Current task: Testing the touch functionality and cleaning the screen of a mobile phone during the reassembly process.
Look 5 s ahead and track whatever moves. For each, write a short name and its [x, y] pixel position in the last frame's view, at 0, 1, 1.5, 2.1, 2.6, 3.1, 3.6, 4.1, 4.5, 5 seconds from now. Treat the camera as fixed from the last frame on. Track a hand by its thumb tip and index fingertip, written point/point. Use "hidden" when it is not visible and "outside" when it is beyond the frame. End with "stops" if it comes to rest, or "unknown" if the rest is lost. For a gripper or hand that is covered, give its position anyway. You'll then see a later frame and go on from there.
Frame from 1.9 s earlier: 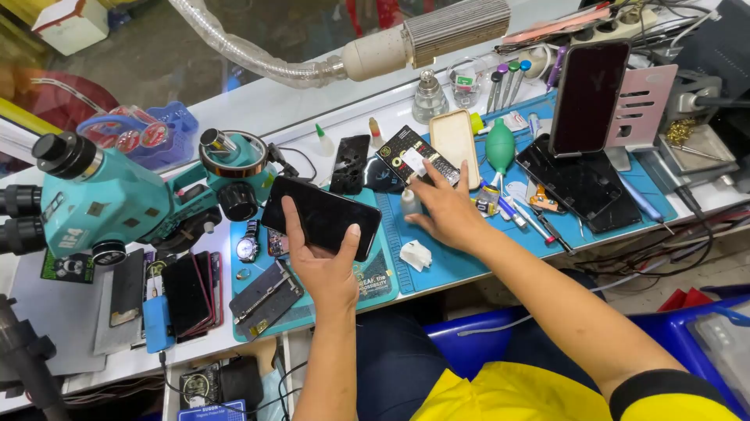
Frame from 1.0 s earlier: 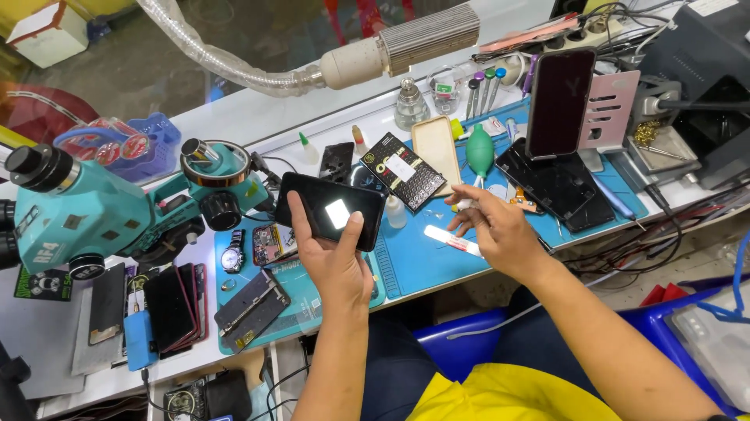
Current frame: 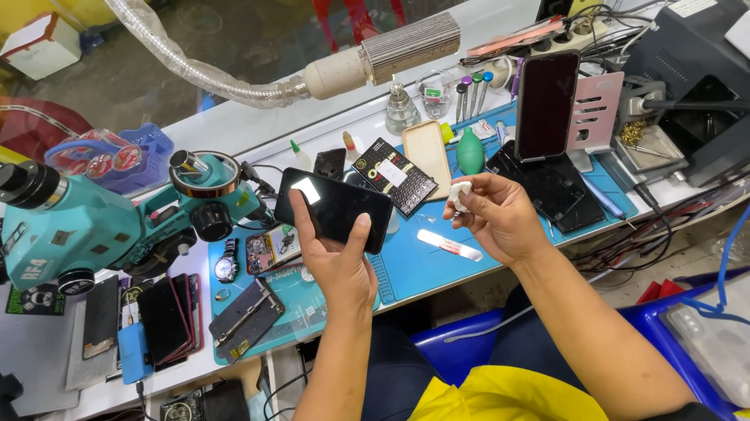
black smartphone with colorful screen: [334, 210] [336, 215] [333, 213] [330, 213] [325, 206] [349, 219] [348, 212] [347, 218] [337, 212] [326, 205]
crumpled white tissue: [459, 194] [386, 226] [402, 201] [384, 234] [377, 232] [402, 192] [404, 191] [400, 197] [397, 203] [407, 212]
left hand: [366, 220]/[291, 197] [373, 211]/[292, 199] [372, 212]/[286, 206] [371, 216]/[285, 212] [367, 216]/[292, 210] [382, 226]/[302, 211] [382, 220]/[299, 201] [384, 222]/[300, 201] [379, 218]/[297, 196] [363, 210]/[279, 201]
right hand: [462, 196]/[457, 184] [388, 227]/[400, 233] [404, 201]/[415, 213] [385, 232]/[393, 242] [379, 227]/[390, 234] [405, 190]/[417, 197] [407, 191]/[419, 199] [402, 199]/[413, 200] [398, 210]/[408, 211] [406, 219]/[415, 226]

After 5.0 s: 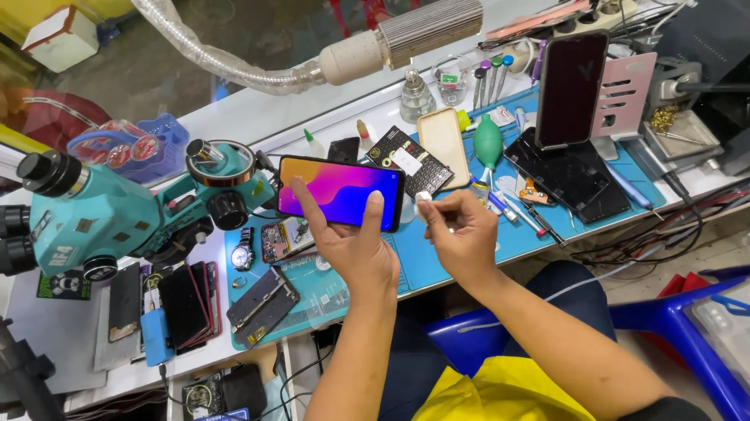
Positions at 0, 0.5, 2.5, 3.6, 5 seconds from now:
black smartphone with colorful screen: [340, 194] [352, 209] [341, 200] [344, 217] [379, 200]
crumpled white tissue: [423, 201] [413, 165] [434, 227] stops
left hand: [378, 199]/[293, 190] [385, 215]/[300, 200] [379, 202]/[294, 189] [395, 222]/[295, 212] [412, 216]/[337, 182]
right hand: [421, 208]/[430, 215] [414, 173]/[422, 177] outside [423, 206]/[436, 210] unknown

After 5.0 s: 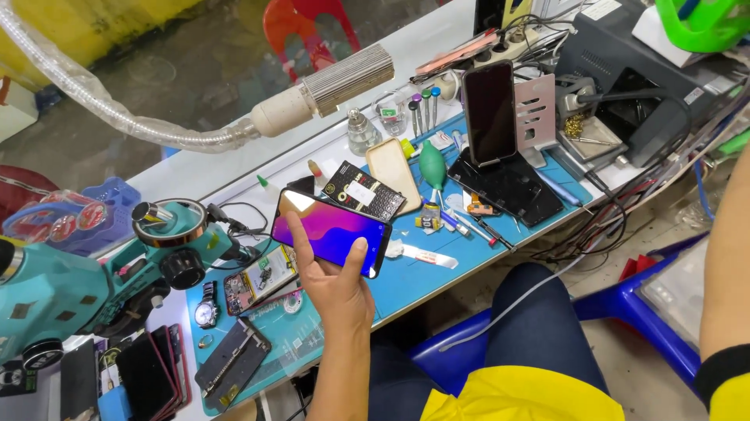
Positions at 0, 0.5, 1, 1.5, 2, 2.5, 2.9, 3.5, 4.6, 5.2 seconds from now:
black smartphone with colorful screen: [330, 232] [320, 231] [314, 229] [304, 237] [304, 240] [300, 245] [306, 241] [391, 257] [299, 259] [285, 269]
left hand: [364, 243]/[289, 220] [352, 236]/[277, 218] [348, 234]/[273, 223] [345, 239]/[248, 238] [344, 238]/[247, 239] [342, 241]/[248, 242] [340, 238]/[257, 234] [409, 289]/[356, 217] [334, 249]/[316, 247] [317, 262]/[303, 262]

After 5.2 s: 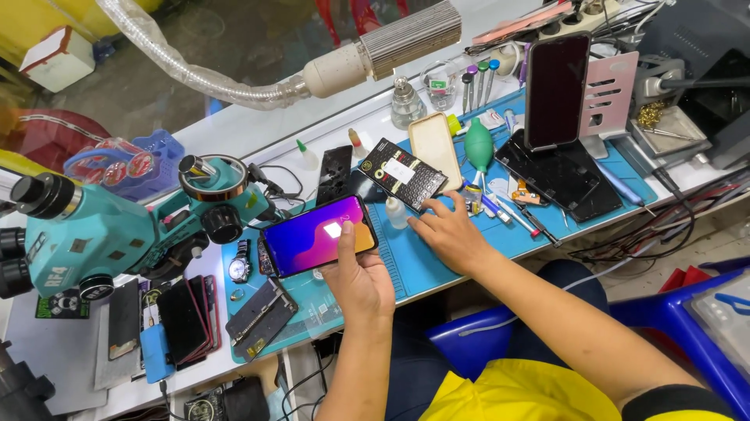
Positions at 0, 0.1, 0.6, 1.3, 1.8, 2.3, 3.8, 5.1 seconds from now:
black smartphone with colorful screen: [319, 235] [322, 234] [339, 235] [339, 232] [331, 229] [342, 231] [330, 226] [326, 216]
crumpled white tissue: [423, 219] [423, 218] [422, 210] [397, 227] [387, 246] [397, 209] [431, 239] [427, 224]
left hand: [351, 233]/[337, 230] [349, 231]/[336, 229] [370, 229]/[358, 224] [382, 224]/[369, 225] [367, 230]/[361, 235] [377, 229]/[366, 227] [355, 219]/[347, 219] [355, 213]/[344, 209]
right hand: [414, 226]/[413, 221] [419, 220]/[413, 214] [417, 212]/[419, 201] [397, 224]/[408, 212] [386, 247]/[399, 236] [391, 218]/[405, 210] [435, 248]/[441, 184] outside

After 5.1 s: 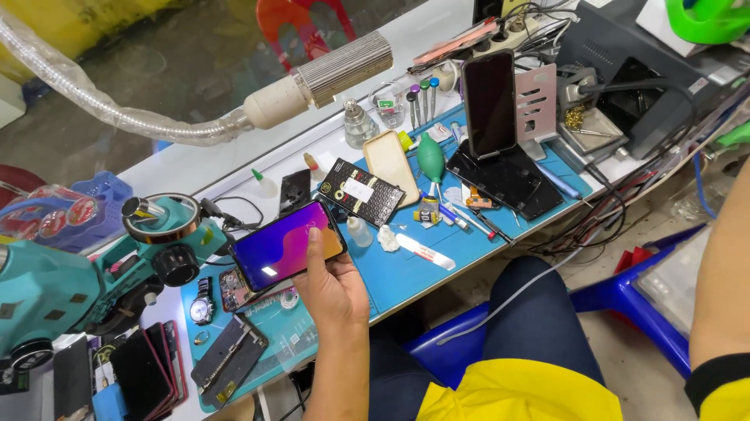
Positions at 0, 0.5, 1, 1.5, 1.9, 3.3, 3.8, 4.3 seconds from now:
black smartphone with colorful screen: [287, 246] [289, 251] [298, 252] [303, 274] [303, 278] [313, 252] stops
left hand: [317, 239]/[305, 236] [319, 243]/[309, 240] [331, 244]/[320, 245] [358, 261]/[344, 263] [363, 261]/[345, 257] [336, 259]/[318, 233] [340, 254]/[323, 232] [342, 250]/[326, 235]

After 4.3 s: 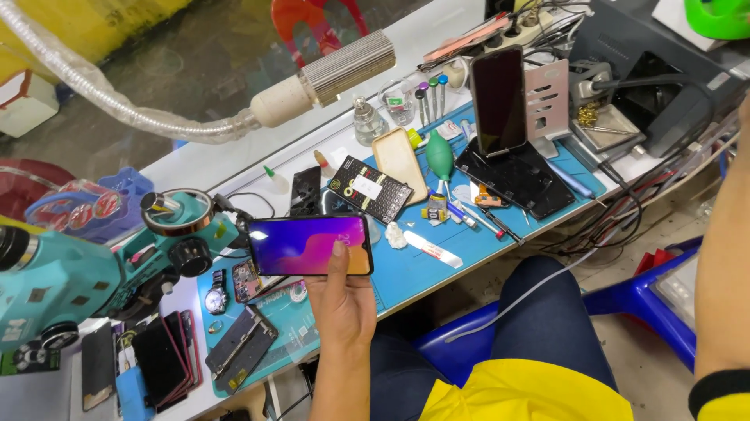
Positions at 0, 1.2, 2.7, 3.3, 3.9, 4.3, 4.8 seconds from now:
black smartphone with colorful screen: [311, 246] [318, 258] [289, 263] [301, 282] [318, 272] stops
small translucent squeeze bottle: [371, 230] [371, 230] [371, 230] [377, 225] [434, 247] [442, 242] [443, 239]
left hand: [340, 247]/[325, 232] [319, 256]/[332, 251] [306, 258]/[298, 249] [315, 280]/[309, 269] [332, 270]/[323, 260] stops

